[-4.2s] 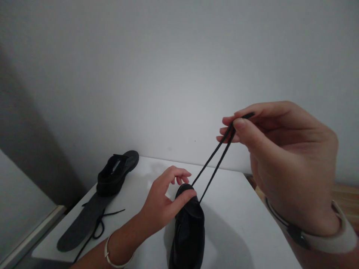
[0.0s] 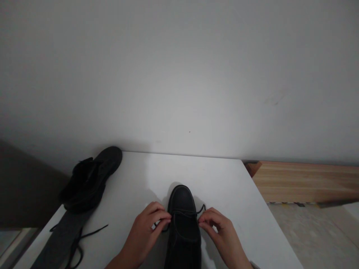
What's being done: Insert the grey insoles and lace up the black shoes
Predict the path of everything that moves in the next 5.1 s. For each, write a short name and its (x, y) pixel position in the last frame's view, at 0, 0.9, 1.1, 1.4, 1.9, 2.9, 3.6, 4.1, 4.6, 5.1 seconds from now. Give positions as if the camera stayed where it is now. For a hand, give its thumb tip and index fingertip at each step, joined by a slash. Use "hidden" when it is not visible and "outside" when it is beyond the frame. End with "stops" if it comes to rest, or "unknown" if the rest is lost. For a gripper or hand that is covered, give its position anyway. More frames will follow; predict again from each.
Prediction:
black shoe: (183, 227) (184, 231) (185, 232) (184, 234) (183, 234) (184, 237) (185, 237) (187, 241) stops
black shoelace: (185, 213) (187, 214) (187, 214) (186, 213) (184, 214) (184, 213) (185, 214) (186, 218) (222, 260) (187, 217)
left hand: (167, 217)/(172, 221) (177, 228)/(181, 229) (179, 229)/(181, 233) (172, 235)/(181, 223) (168, 226)/(179, 221) (168, 223)/(175, 221) (169, 220)/(176, 223) (178, 218)/(184, 220) (192, 241)/(215, 259) (177, 219)/(175, 212)
right hand: (200, 222)/(199, 227) (197, 246)/(188, 229) (195, 246)/(188, 230) (199, 235)/(189, 216) (198, 229)/(186, 222) (201, 231)/(187, 225) (200, 228)/(189, 228) (196, 227)/(186, 228) outside (206, 210)/(201, 211)

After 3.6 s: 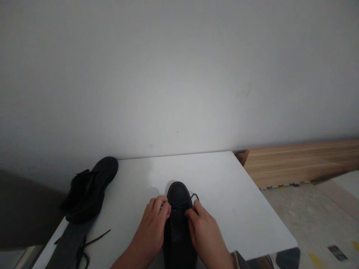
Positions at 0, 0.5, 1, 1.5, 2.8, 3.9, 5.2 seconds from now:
black shoelace: (180, 207) (180, 209) (188, 222) (180, 208) (180, 208) (179, 212) (177, 209)
left hand: (165, 214)/(172, 216) (169, 209)/(175, 210) (167, 214)/(180, 221) (170, 211)/(169, 206) (175, 223)/(171, 240) (163, 219)/(159, 236) (123, 189)/(129, 176)
right hand: (194, 217)/(185, 219) (190, 216)/(181, 219) (207, 233)/(200, 246) (195, 198)/(191, 201) (191, 227)/(198, 242) (197, 225)/(202, 239) (216, 188)/(208, 190)

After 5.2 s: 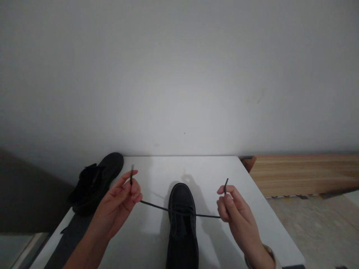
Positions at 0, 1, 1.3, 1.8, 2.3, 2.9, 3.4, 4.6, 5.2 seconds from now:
black shoelace: (183, 211) (183, 212) (183, 213) (184, 213) (184, 211) (190, 221) (183, 215) (181, 213) (182, 217)
left hand: (132, 186)/(137, 173) (165, 220)/(171, 224) (166, 219)/(172, 221) (178, 233)/(183, 219) (172, 224)/(181, 217) (175, 222)/(181, 225) (153, 210)/(155, 218) (177, 239)/(172, 252) (189, 264)/outside
right hand: (223, 194)/(215, 195) (205, 221)/(201, 229) (201, 224)/(197, 231) (195, 230)/(188, 217) (190, 221)/(186, 220) (216, 210)/(210, 221) (205, 217)/(198, 220) (193, 245)/(204, 268) (189, 238)/(192, 257)

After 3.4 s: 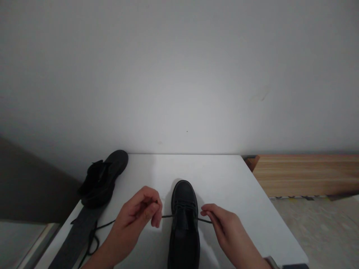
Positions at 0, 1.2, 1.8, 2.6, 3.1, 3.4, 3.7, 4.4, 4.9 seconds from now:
left hand: (156, 202)/(159, 210) (179, 231)/(174, 243) (191, 253)/(185, 260) (151, 192)/(150, 174) (169, 219)/(175, 221) (172, 219)/(175, 222) (175, 223)/(176, 225) (169, 223)/(179, 223) (172, 227)/(182, 224)
right hand: (206, 212)/(200, 215) (195, 237)/(205, 260) (191, 229)/(194, 248) (227, 202)/(220, 210) (200, 222)/(196, 226) (198, 221)/(195, 224) (197, 223)/(195, 222) (197, 225)/(195, 228) (193, 231)/(185, 222)

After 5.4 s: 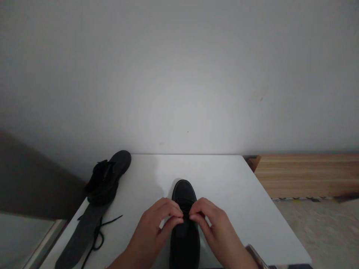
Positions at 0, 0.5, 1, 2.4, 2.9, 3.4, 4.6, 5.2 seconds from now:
black shoelace: (186, 211) (188, 209) (188, 210) (189, 212) (189, 215) (191, 214) (190, 217) (190, 212)
left hand: (179, 215)/(182, 221) (191, 211)/(190, 209) (188, 213)/(193, 218) (181, 217)/(185, 224) (182, 212)/(184, 216) (192, 224)/(189, 224) (188, 218)/(192, 220) (182, 220)/(190, 230)
right hand: (193, 213)/(190, 220) (191, 208)/(191, 212) (189, 212)/(189, 205) (195, 210)/(196, 216) (194, 218)/(196, 223) (194, 213)/(196, 217) (192, 222)/(193, 222) (194, 215)/(188, 217)

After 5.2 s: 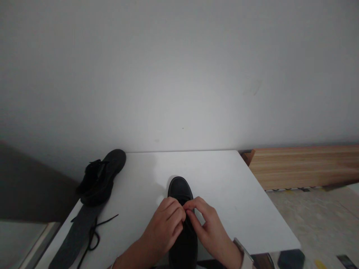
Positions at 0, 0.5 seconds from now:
left hand: (177, 216)/(185, 225) (180, 215)/(186, 216)

